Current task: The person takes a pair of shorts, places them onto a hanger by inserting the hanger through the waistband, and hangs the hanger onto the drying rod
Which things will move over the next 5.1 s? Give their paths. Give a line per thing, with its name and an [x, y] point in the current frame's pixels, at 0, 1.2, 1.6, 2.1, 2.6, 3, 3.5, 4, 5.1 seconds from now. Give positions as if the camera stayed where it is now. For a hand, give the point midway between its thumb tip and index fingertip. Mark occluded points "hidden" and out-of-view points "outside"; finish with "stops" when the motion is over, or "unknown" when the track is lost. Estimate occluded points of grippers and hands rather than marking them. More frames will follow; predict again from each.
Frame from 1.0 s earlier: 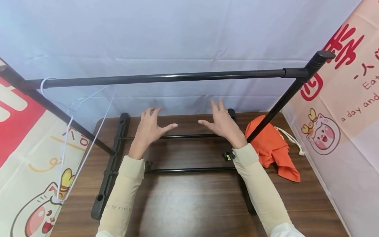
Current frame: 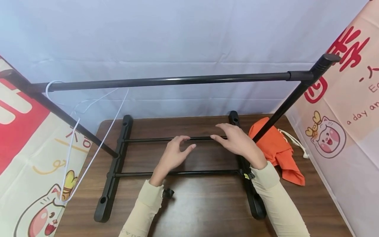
left hand: [197, 142] [216, 148] [223, 148] [227, 149] [238, 151] [248, 154] [256, 151] [266, 149] [267, 148]
right hand: [218, 131] [244, 139] [257, 146] [278, 143] [282, 138] [283, 132] [286, 128] [286, 129] [280, 138]

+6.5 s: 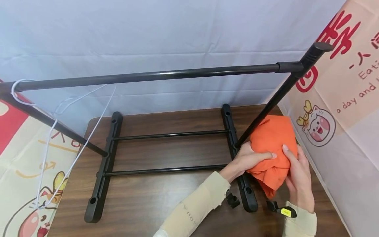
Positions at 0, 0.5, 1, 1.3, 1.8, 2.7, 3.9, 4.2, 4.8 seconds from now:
orange shorts: [272, 149] [270, 158] [251, 157] [230, 153] [200, 152] [200, 169] [198, 157] [196, 166] [196, 179]
left hand: [273, 148] [268, 160] [251, 158] [232, 154] [201, 153] [201, 162] [183, 145] [192, 146] [200, 153]
right hand: [288, 144] [290, 157] [271, 156] [246, 149] [228, 143] [213, 147] [219, 137] [208, 145] [201, 147]

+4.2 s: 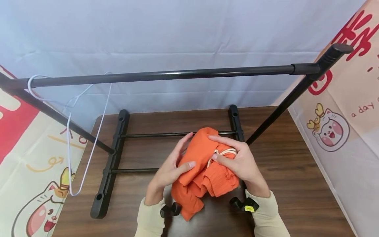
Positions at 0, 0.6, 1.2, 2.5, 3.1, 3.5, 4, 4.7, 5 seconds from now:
orange shorts: [204, 168] [204, 180] [198, 172] [214, 168] [203, 168] [199, 165] [187, 151] [176, 143] [172, 140]
left hand: [199, 147] [208, 154] [193, 148] [180, 151] [197, 162] [211, 155] [186, 134] [163, 118] [154, 115]
right hand: [216, 146] [209, 148] [223, 150] [243, 141] [216, 151] [209, 152] [215, 143] [204, 173] [222, 156]

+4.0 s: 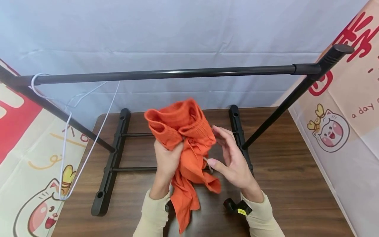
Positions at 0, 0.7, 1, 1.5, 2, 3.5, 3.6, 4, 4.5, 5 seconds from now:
orange shorts: [187, 150] [176, 142] [172, 139] [175, 133] [186, 137] [193, 140] [189, 135] [189, 134] [189, 150] [190, 151]
left hand: [186, 134] [163, 117] [155, 115] [167, 116] [187, 129] [123, 118] [107, 114] [118, 127] [163, 160] [192, 173]
right hand: [214, 143] [203, 173] [222, 156] [205, 149] [194, 140] [253, 116] [262, 110] [256, 116] [242, 128] [248, 125]

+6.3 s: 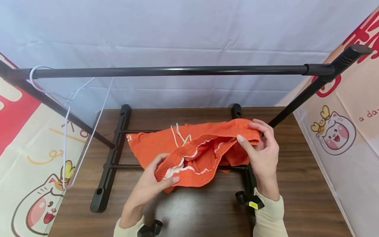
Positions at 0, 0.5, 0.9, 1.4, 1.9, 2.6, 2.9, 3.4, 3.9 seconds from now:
orange shorts: [192, 151] [190, 153] [189, 157] [188, 158] [185, 158] stops
light blue wire hanger: [83, 117] [83, 117] [83, 117] [83, 117] [83, 117] [83, 117] [83, 117] [89, 118] [92, 118]
left hand: [181, 166] [173, 169] [168, 164] [160, 158] [156, 158] [96, 128] [72, 112] [73, 94] [89, 91]
right hand: [248, 132] [241, 137] [222, 160] [222, 156] [222, 145] [221, 144] [221, 144] [218, 146] [216, 146]

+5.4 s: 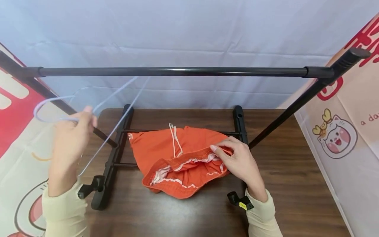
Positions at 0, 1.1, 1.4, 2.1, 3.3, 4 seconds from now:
orange shorts: [181, 158] [181, 159] [182, 157] [184, 149] [181, 158] [181, 160]
light blue wire hanger: [99, 127] [154, 145] [168, 157] [179, 164] [176, 162] [177, 161]
left hand: [101, 117] [134, 159] [155, 165] [165, 180] [176, 165] [169, 154]
right hand: [217, 148] [215, 148] [221, 145] [236, 142] [224, 168] [223, 163]

